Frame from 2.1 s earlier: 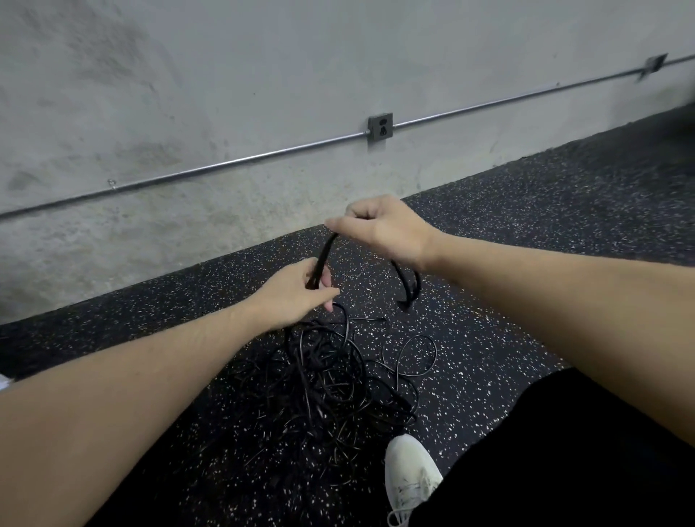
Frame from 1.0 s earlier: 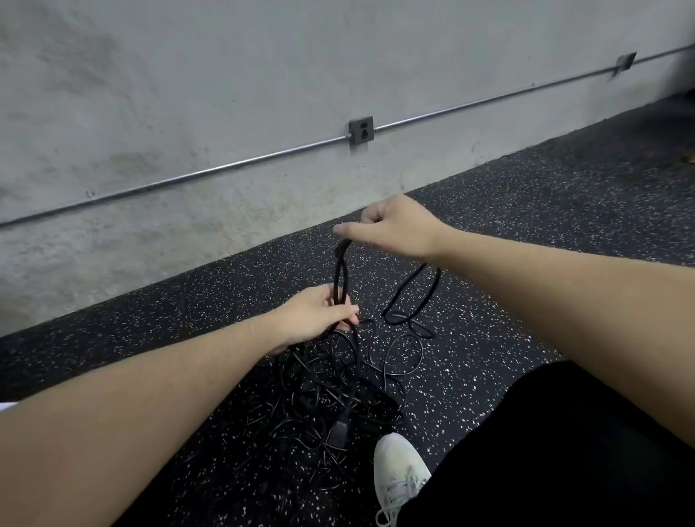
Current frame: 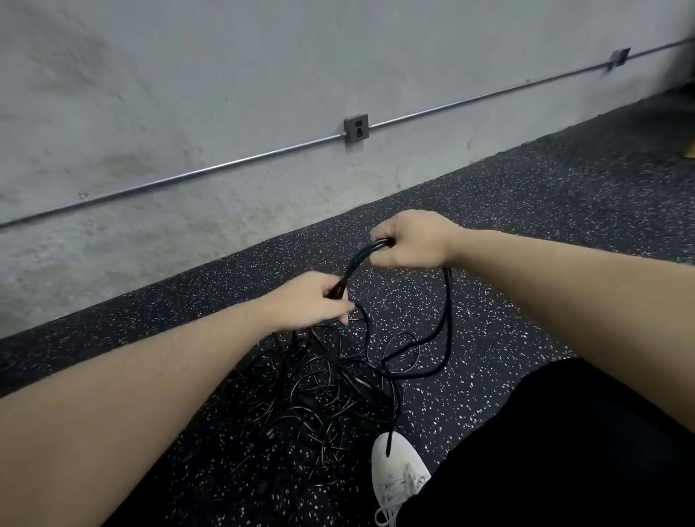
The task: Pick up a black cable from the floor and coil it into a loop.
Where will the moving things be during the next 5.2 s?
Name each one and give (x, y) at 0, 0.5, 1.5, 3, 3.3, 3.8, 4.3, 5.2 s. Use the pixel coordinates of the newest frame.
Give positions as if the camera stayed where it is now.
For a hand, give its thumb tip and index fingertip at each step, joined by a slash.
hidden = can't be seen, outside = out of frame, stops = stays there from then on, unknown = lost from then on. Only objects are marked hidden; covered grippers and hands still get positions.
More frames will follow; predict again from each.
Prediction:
black power cable: (364, 252) (371, 234) (339, 240) (390, 248) (395, 234) (390, 270) (432, 288) (389, 314)
tangled bunch of black cables: (317, 397) (320, 397) (311, 402) (329, 394) (333, 401) (325, 395) (315, 406) (299, 400)
left hand: (354, 304)/(348, 314) (323, 280)/(319, 290) (328, 277)/(316, 284) (389, 274)/(381, 264) (385, 316)/(385, 317) (358, 284)/(358, 309) (337, 308)/(340, 297) (285, 284)/(295, 279)
right hand: (370, 257)/(392, 260) (392, 225)/(410, 231) (349, 228)/(362, 250) (393, 252)/(392, 255) (392, 242)/(413, 238) (419, 250)/(402, 221) (346, 281)/(349, 286) (294, 287)/(299, 293)

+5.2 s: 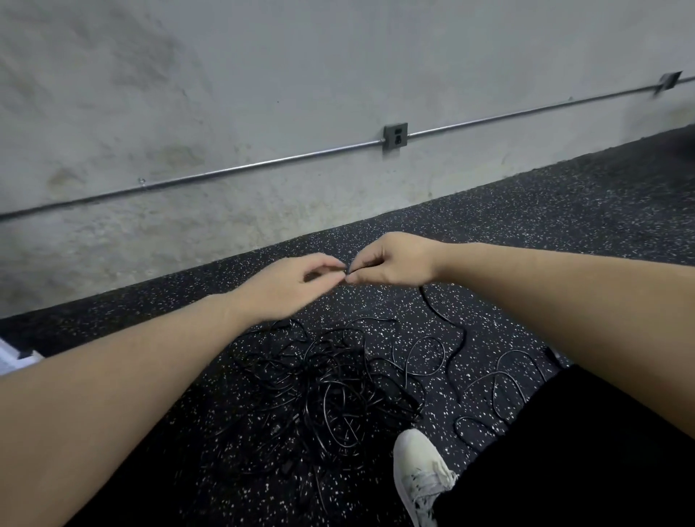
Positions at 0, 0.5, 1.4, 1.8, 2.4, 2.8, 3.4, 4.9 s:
black power cable: (434, 310) (372, 267) (208, 267) (238, 273) (216, 270) (214, 304) (223, 280) (251, 257)
left hand: (340, 273)/(347, 270) (266, 252)/(278, 262) (228, 289)/(217, 277) (240, 266)/(264, 281) (199, 228)/(232, 227) (180, 239)/(204, 238) (262, 294)/(226, 254) (266, 286)/(263, 280)
right hand: (348, 277)/(350, 283) (314, 229)/(310, 240) (204, 206)/(191, 218) (245, 211)/(239, 230) (244, 317)/(228, 318) (251, 322)/(274, 323) (242, 278)/(270, 287) (275, 208)/(273, 217)

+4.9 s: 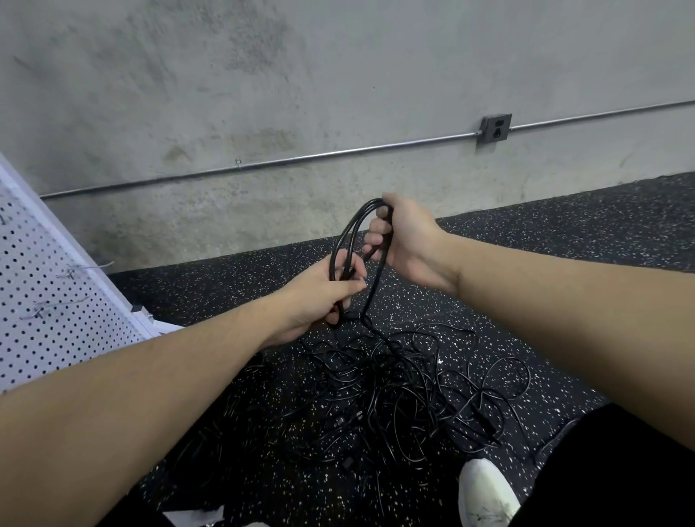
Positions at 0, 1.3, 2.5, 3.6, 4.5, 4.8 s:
black power cable: (353, 250) (331, 229) (313, 254) (347, 243) (354, 249) (357, 248)
left hand: (364, 283)/(365, 277) (360, 230)/(366, 220) (366, 287)/(342, 261) (350, 274)/(384, 258) (354, 298)/(376, 292) (360, 294)/(405, 268)
right hand: (382, 200)/(382, 211) (380, 320)/(337, 311) (357, 278)/(399, 263) (368, 194)/(396, 192) (374, 186)/(388, 203) (381, 189)/(385, 212)

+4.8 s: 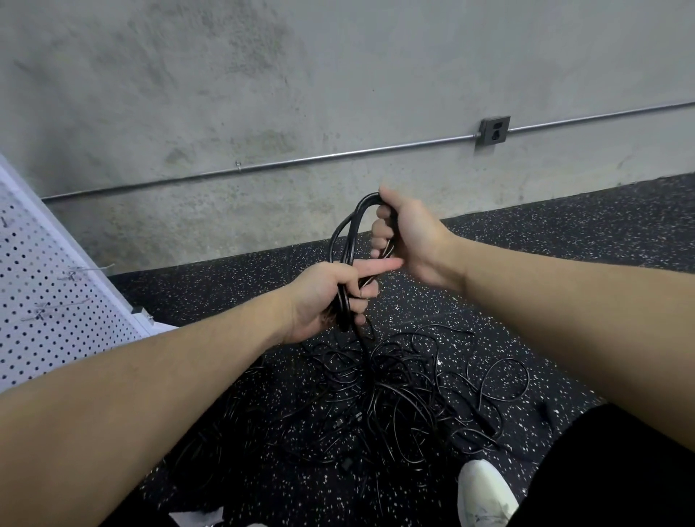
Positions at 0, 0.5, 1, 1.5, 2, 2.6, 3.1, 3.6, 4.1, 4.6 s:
black power cable: (356, 250) (319, 234) (303, 225) (287, 232) (318, 250) (333, 250) (343, 249) (355, 250) (364, 254) (343, 236)
left hand: (359, 295)/(403, 270) (338, 275)/(356, 224) (326, 243)/(325, 205) (303, 245)/(304, 216) (367, 272)/(347, 246) (343, 269)/(358, 271) (334, 275)/(374, 279) (351, 284)/(378, 297) (363, 298)/(411, 288) (347, 275)/(385, 249)
right hand: (380, 192)/(383, 214) (366, 313)/(334, 308) (339, 319)/(366, 323) (365, 298)/(374, 308) (348, 258)/(375, 258) (347, 243)/(380, 260) (359, 213)/(398, 226) (357, 202)/(377, 193) (377, 199)/(382, 192) (392, 296)/(346, 283)

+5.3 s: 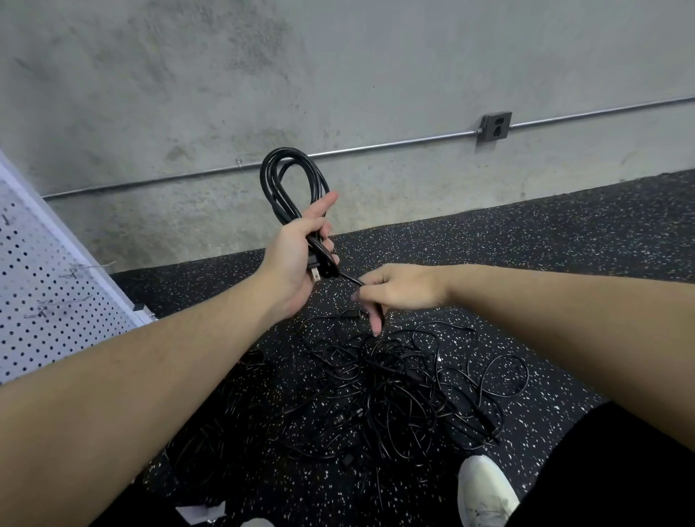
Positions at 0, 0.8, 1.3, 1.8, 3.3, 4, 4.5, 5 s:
black power cable: (303, 214) (313, 240) (353, 281) (365, 287) (349, 217) (363, 277) (375, 245) (331, 240)
left hand: (322, 226)/(341, 198) (351, 230)/(352, 245) (364, 299)/(350, 326) (367, 290)/(361, 281) (341, 215)/(337, 217) (366, 274)/(327, 286) (342, 233)/(362, 210) (304, 228)/(306, 254)
right hand: (349, 297)/(370, 315) (353, 271)/(369, 269) (354, 276)/(369, 263) (358, 275)/(384, 270) (363, 249)/(362, 269) (354, 253)/(357, 241) (379, 250)/(389, 276) (363, 279)/(353, 280)

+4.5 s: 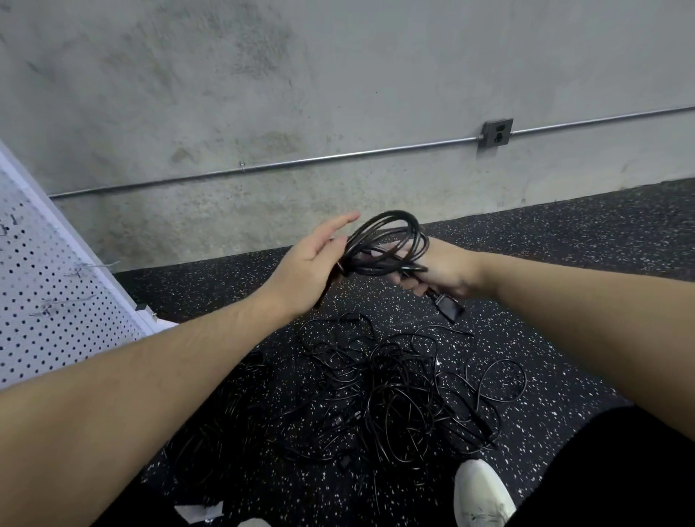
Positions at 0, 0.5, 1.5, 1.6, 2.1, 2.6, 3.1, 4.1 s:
black power cable: (375, 250) (332, 244) (379, 283) (371, 264) (360, 264) (356, 255) (354, 255) (349, 255)
left hand: (342, 238)/(362, 215) (305, 232)/(307, 258) (361, 264)/(339, 290) (350, 251)/(344, 272) (334, 249)/(340, 215) (329, 251)/(349, 237) (321, 254)/(348, 247) (340, 236)/(348, 248)
right hand: (379, 254)/(388, 280) (362, 282)/(353, 284) (365, 227)/(385, 240) (373, 230)/(383, 266) (371, 260)/(394, 275) (372, 230)/(371, 225) (370, 225)/(371, 229) (376, 232)/(367, 239)

